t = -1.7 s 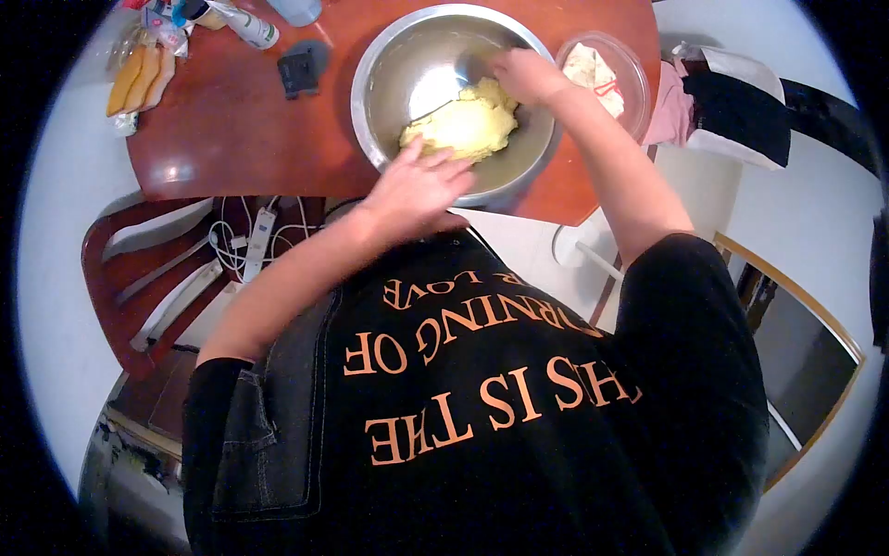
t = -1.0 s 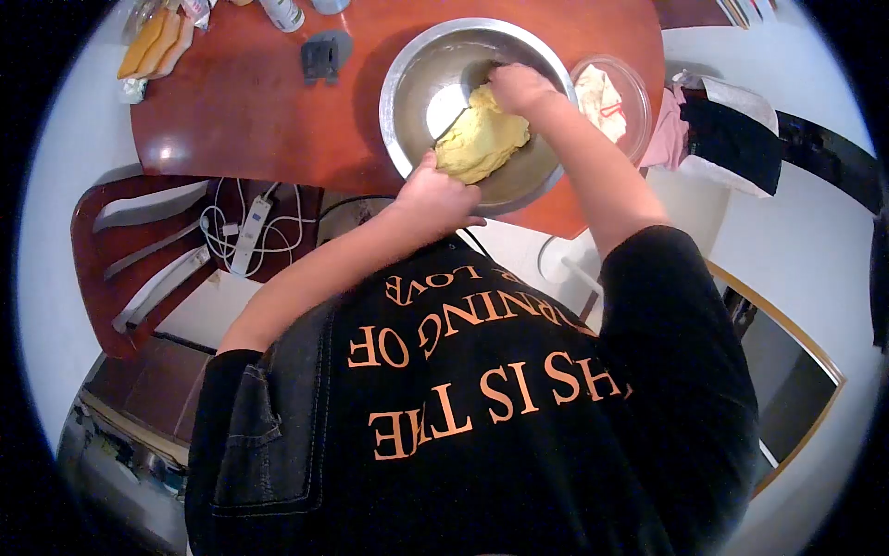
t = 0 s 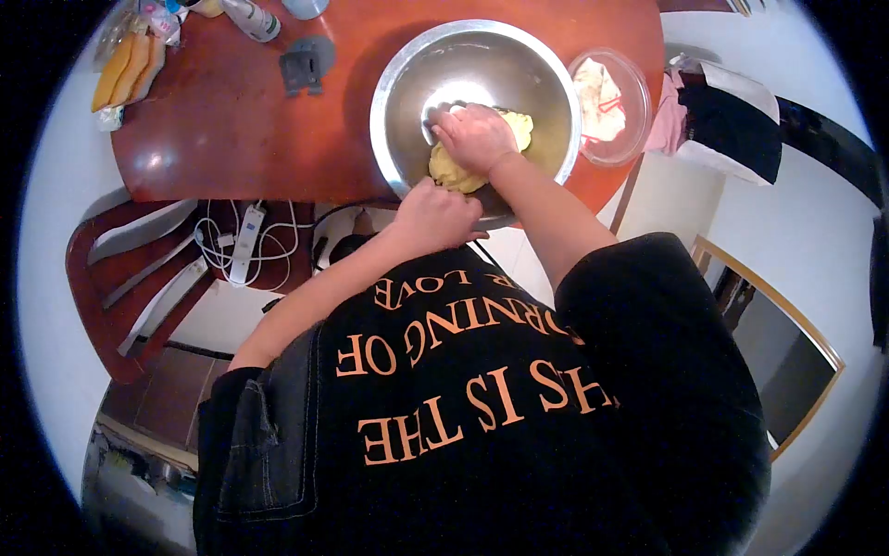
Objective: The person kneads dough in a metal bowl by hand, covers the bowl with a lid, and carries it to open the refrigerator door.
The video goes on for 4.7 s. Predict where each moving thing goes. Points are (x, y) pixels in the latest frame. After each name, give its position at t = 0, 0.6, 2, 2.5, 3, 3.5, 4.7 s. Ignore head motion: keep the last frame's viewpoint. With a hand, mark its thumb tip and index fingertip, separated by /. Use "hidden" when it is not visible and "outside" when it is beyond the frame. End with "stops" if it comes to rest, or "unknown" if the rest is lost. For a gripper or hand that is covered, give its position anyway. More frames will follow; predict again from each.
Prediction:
right hand: (437, 129)/(449, 127) (432, 116)/(436, 111) (443, 134)/(454, 126) (440, 100)/(450, 91) (435, 81)/(445, 71) (410, 132)/(415, 125) (426, 94)/(426, 96)

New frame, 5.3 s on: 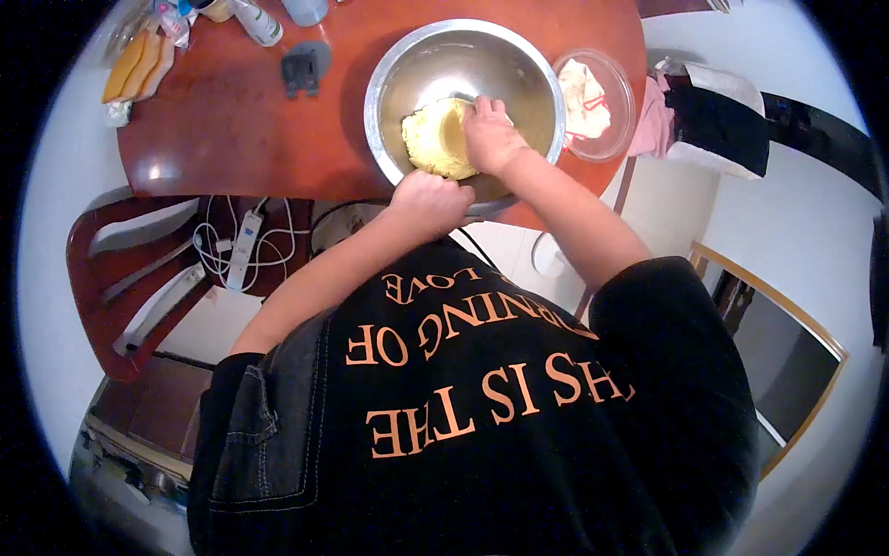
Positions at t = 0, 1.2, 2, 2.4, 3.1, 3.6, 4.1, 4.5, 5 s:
left hand: (473, 221)/(448, 207) (474, 213)/(451, 204) (476, 223)/(449, 205) (477, 220)/(450, 204) (464, 207)/(455, 200) (487, 222)/(485, 188) (452, 220)/(433, 196) (461, 226)/(435, 207) (468, 228)/(438, 208)
right hand: (474, 134)/(480, 119) (423, 104)/(431, 98) (410, 100)/(427, 103) (406, 119)/(412, 126) (405, 125)/(417, 119) (423, 84)/(421, 81) (448, 85)/(460, 84) (457, 95)/(461, 82) (428, 123)/(445, 124)

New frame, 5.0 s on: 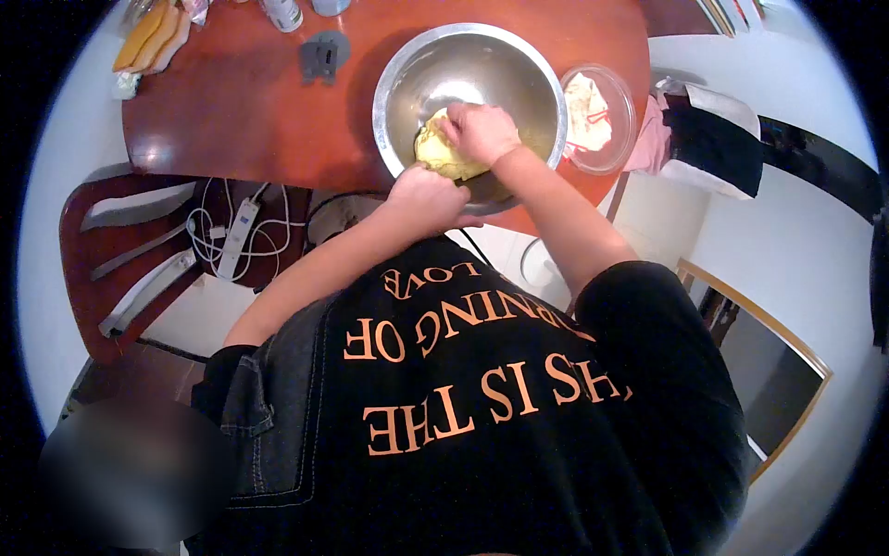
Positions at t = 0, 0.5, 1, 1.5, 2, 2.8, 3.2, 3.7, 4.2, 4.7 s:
yellow dough: (453, 145) (461, 137) (459, 134) (459, 141) (457, 150) (462, 133) (463, 132) (465, 129) (461, 131) (458, 138)
left hand: (474, 228)/(444, 207) (469, 224)/(446, 204) (472, 228)/(444, 208) (475, 228)/(447, 206) (474, 227)/(446, 207) (472, 226)/(446, 208) (495, 239)/(512, 191) (436, 225)/(441, 188) (450, 222)/(439, 206) (447, 230)/(439, 208)
right hand: (441, 123)/(457, 126) (428, 102)/(445, 107) (458, 87)/(455, 87) (429, 101)/(440, 103) (423, 122)/(435, 124) (415, 120)/(424, 117) (490, 77)/(485, 72) (473, 102)/(487, 74) (463, 116)/(464, 89) (414, 87)/(427, 90)

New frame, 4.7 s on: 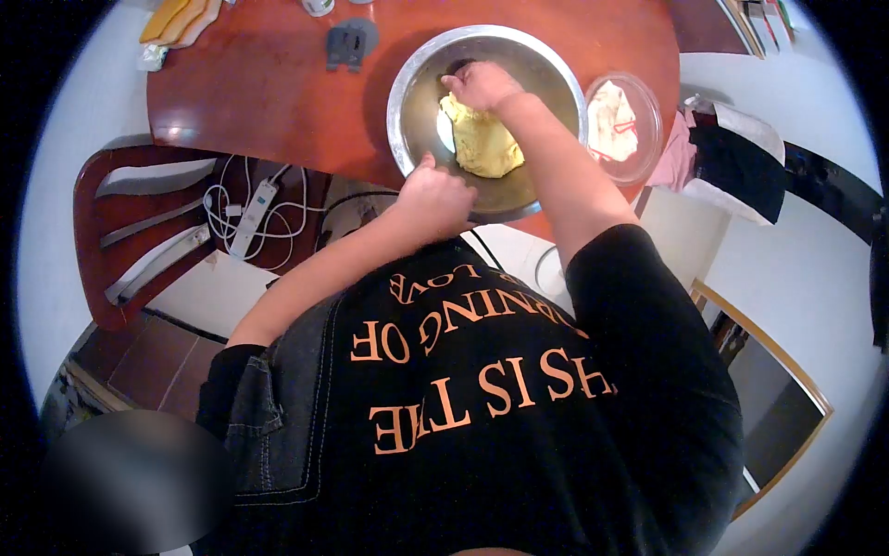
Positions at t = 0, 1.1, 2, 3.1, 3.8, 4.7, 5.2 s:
yellow dough: (482, 135) (494, 128) (481, 130) (480, 122) (479, 116) (480, 119) (483, 131)
left hand: (464, 226)/(457, 203) (458, 222)/(456, 203) (486, 227)/(465, 201) (470, 231)/(471, 190) (514, 166)/(504, 132) (533, 251)/(558, 195) (471, 184)/(469, 166)
right hand: (442, 79)/(455, 85) (441, 112)/(446, 104) (477, 146)/(472, 112) (455, 88)/(462, 77) (498, 120)/(497, 106) (463, 141)/(458, 127) (503, 129)/(498, 117)

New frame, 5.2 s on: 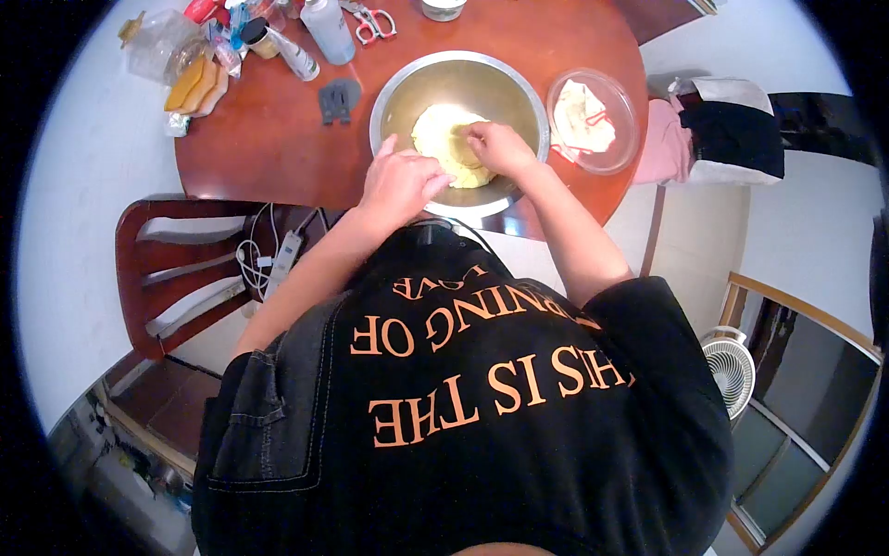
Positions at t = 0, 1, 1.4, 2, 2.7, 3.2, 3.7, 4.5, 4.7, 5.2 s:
left hand: (442, 186)/(440, 173) (174, 101)/(218, 67) (105, 421)/(133, 264) (166, 473)/(147, 362) (220, 474)/(179, 380) (238, 434)/(167, 327) (325, 110)/(297, 34) (479, 229)/(493, 192) (465, 224)/(476, 195) (466, 212)/(479, 193)
right hand: (470, 140)/(466, 133) (471, 155)/(467, 151) (471, 156)/(467, 151) (471, 158)/(466, 154) (470, 159)/(467, 154) (471, 159)/(467, 153) (469, 156)/(464, 150) (428, 114)/(429, 103) (428, 119)/(432, 103) (435, 119)/(441, 98)

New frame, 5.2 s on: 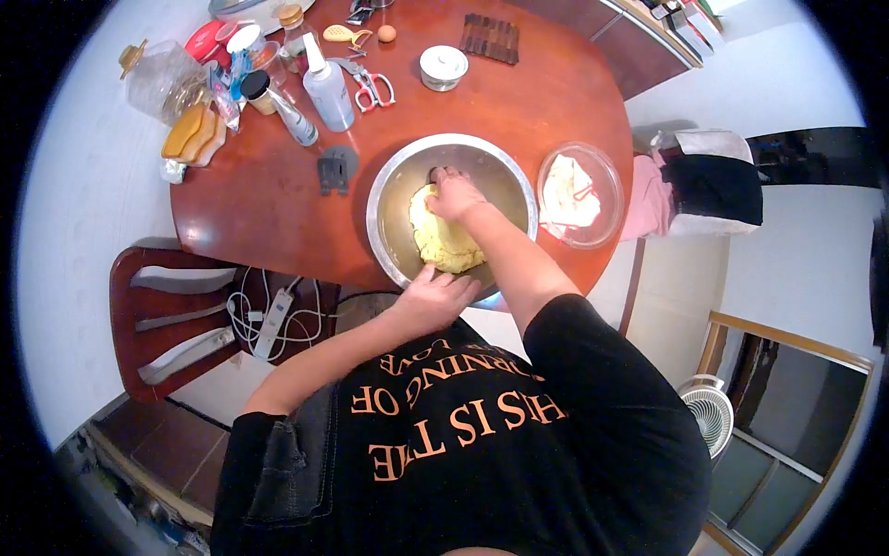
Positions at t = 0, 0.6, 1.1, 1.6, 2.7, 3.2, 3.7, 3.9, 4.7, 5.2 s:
left hand: (460, 301)/(473, 283) (446, 297)/(457, 279) (449, 291)/(454, 278) (442, 293)/(441, 292) (447, 296)/(452, 286) (445, 294)/(445, 291) stops
right hand: (430, 200)/(436, 177) (426, 205)/(433, 184) (402, 196)/(414, 199) (407, 244)/(419, 235) (407, 218)/(409, 204) (407, 217)/(411, 205) (401, 222)/(419, 217) (409, 238)/(431, 236) (412, 258)/(426, 254) (404, 237)/(411, 232)

